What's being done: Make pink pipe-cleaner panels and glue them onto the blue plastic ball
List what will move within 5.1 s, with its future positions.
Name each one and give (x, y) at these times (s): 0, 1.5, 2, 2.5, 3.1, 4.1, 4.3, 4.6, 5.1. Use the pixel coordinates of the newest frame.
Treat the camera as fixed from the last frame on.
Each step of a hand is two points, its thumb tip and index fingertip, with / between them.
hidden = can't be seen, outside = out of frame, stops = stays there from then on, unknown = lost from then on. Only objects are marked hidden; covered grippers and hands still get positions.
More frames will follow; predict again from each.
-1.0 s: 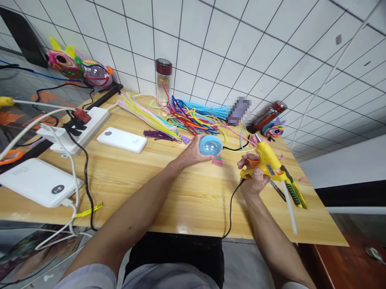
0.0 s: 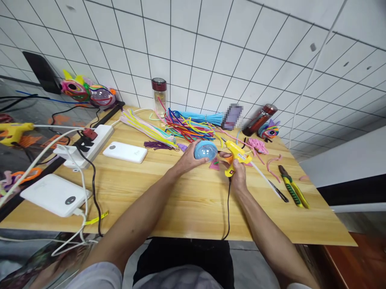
yellow hot glue gun: (236, 153) (244, 158) (242, 162) (240, 162) (240, 172) stops
green and yellow pliers: (293, 187) (293, 187) (293, 187) (293, 187) (293, 187) (290, 182) (288, 179) (271, 180) (205, 183)
right hand: (233, 158)/(225, 157) (237, 163)/(232, 160) (243, 163)/(232, 165) (241, 164)/(230, 165) (238, 169)/(233, 174) (286, 186)/(294, 185) (286, 185)/(294, 183) (271, 191)/(272, 179) (209, 194)/(211, 179)

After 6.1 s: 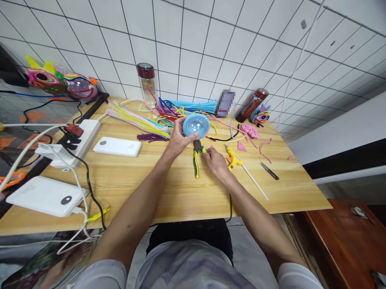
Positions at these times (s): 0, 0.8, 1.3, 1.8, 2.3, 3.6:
blue plastic ball: (196, 126) (199, 128) (201, 132) (208, 145) (207, 150) (208, 151)
green and yellow pliers: (198, 155) (205, 152) (203, 153) (204, 162) stops
left hand: (199, 134)/(187, 120) (202, 136)/(189, 122) (203, 140)/(191, 125) (211, 155)/(203, 135) (211, 159)/(203, 142) (208, 164)/(201, 141)
right hand: (205, 155)/(205, 155) (206, 162)/(203, 160) (209, 162)/(207, 155) (213, 157)/(213, 143) (212, 162)/(211, 145) (212, 161)/(213, 142)

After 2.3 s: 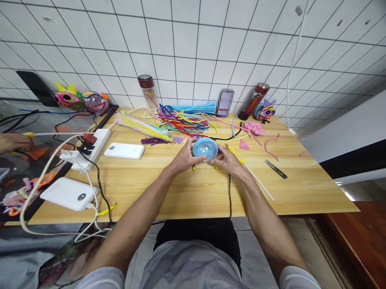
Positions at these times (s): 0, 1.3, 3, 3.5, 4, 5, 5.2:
pink triangular pipe-cleaner panel: (244, 144) (244, 144) (244, 144) (247, 135) (207, 145) (193, 139) (193, 140)
right hand: (210, 161)/(210, 144) (210, 160)/(212, 141) (245, 147)/(248, 151) (245, 138)/(250, 142) (210, 144)/(213, 146) (228, 144)/(227, 144) (226, 145)/(225, 145)

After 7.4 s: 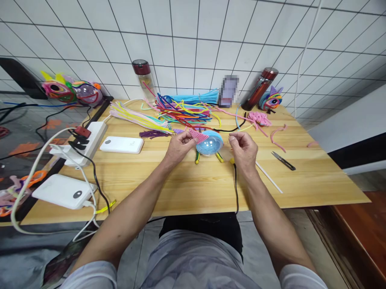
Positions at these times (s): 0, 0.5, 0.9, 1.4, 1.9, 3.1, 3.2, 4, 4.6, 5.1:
pink triangular pipe-cleaner panel: (198, 137) (198, 135) (203, 138) (203, 137) (210, 136) stops
left hand: (200, 140)/(192, 144) (200, 136)/(190, 141) (205, 141)/(196, 146) (216, 146)/(202, 153) (211, 147)/(206, 148) (212, 148)/(204, 145) (211, 148)/(204, 146) (211, 149)/(207, 148) stops
right hand: (229, 136)/(229, 136) (213, 143)/(212, 133) (212, 145)/(207, 137) (211, 149)/(206, 143) (216, 147)/(210, 142) (217, 147)/(213, 144) stops

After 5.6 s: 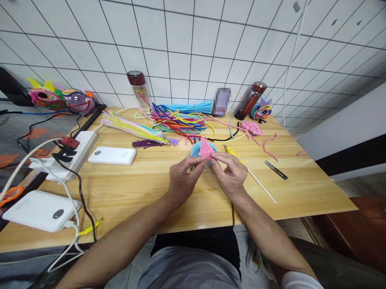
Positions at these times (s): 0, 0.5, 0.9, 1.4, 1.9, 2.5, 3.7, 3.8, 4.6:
yellow hot glue gun: (233, 154) (233, 154) (233, 154) (233, 154) (233, 154) (233, 154) (233, 159) (232, 158) (256, 158)
pink triangular pipe-cleaner panel: (206, 149) (206, 150) (206, 150) (206, 150) (207, 150) (206, 151) (182, 134) (183, 133) (186, 142)
left hand: (206, 162)/(206, 160) (206, 163)/(206, 162) (206, 162)/(206, 161) (204, 162)/(204, 161) (203, 158)/(200, 156) (208, 159)/(200, 168) (187, 136)/(182, 142) (189, 134)/(184, 142) (189, 144)/(183, 151)
right hand: (212, 158)/(208, 157) (213, 158)/(208, 157) (212, 158)/(209, 158) (212, 158)/(208, 159) (212, 159)/(209, 160) (214, 160)/(210, 161) (228, 164)/(234, 174) (227, 163)/(233, 173) (244, 169)/(238, 159)

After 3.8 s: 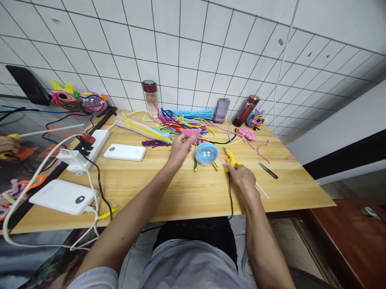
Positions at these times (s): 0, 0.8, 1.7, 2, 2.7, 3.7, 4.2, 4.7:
yellow hot glue gun: (231, 159) (250, 155) (230, 152) (224, 158) (216, 163) (209, 161) stops
pink triangular pipe-cleaner panel: (191, 134) (194, 142) (205, 138) (208, 137) stops
left hand: (197, 135)/(191, 141) (197, 144)/(191, 149) unknown
right hand: (227, 163)/(231, 173) (242, 163)/(237, 156) (227, 163)/(227, 163) (223, 170)/(225, 176) (217, 172)/(215, 166) (211, 169)/(209, 163) stops

